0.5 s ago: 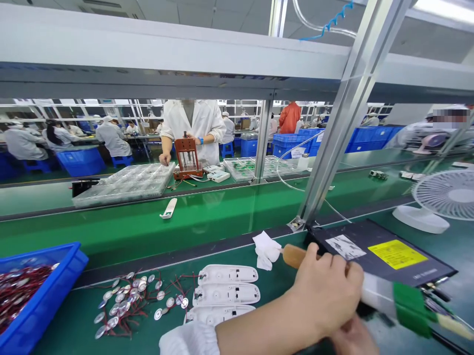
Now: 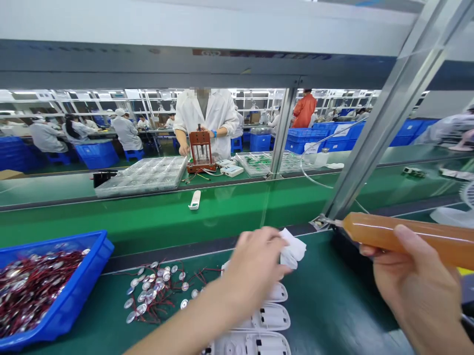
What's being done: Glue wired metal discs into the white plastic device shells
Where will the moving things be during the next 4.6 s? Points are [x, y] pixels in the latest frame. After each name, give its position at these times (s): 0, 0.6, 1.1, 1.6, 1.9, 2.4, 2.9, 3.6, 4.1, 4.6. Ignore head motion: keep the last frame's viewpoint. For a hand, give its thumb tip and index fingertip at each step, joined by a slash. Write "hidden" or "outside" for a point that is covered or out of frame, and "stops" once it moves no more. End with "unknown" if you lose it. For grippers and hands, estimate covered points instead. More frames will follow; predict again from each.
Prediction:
large syringe of amber glue: [418, 240] [307, 252] [302, 256] [299, 255] [300, 253] [304, 252] [301, 255] [305, 256] [313, 254] [308, 260]
left hand: [296, 273]/[296, 246] [236, 278]/[237, 263] [238, 280]/[237, 263] [238, 280]/[237, 264] [238, 279]/[237, 263] [238, 278]/[237, 264] [238, 280]/[238, 264] [238, 280]/[237, 264] [238, 280]/[234, 259] [238, 301]/[237, 279]
right hand: [383, 227]/[389, 225] [267, 251]/[276, 259] [261, 255]/[271, 266] [259, 257]/[270, 269] [261, 257]/[271, 266] [264, 255]/[275, 267] [260, 255]/[271, 264] [265, 257]/[276, 266] [278, 251]/[288, 255] unknown

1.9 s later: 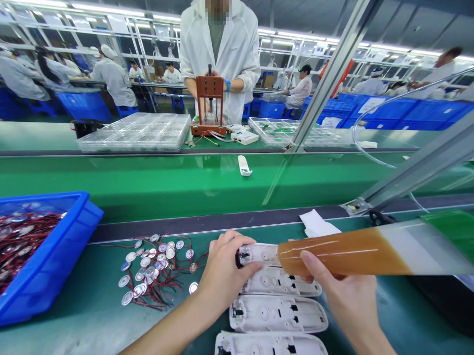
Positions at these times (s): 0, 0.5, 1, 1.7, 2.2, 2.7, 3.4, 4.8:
large syringe of amber glue: [370, 251] [375, 250] [371, 255] [379, 257] [391, 256] [387, 265] [379, 280] [386, 279]
left hand: [256, 262]/[256, 245] [257, 262]/[256, 245] [257, 264]/[257, 245] [256, 263]/[256, 245] [257, 264]/[252, 240] [258, 289]/[258, 265] stops
right hand: [302, 248]/[307, 256] [306, 246]/[311, 258] [301, 246]/[306, 253] [308, 249]/[314, 257] [335, 246]/[330, 244] unknown

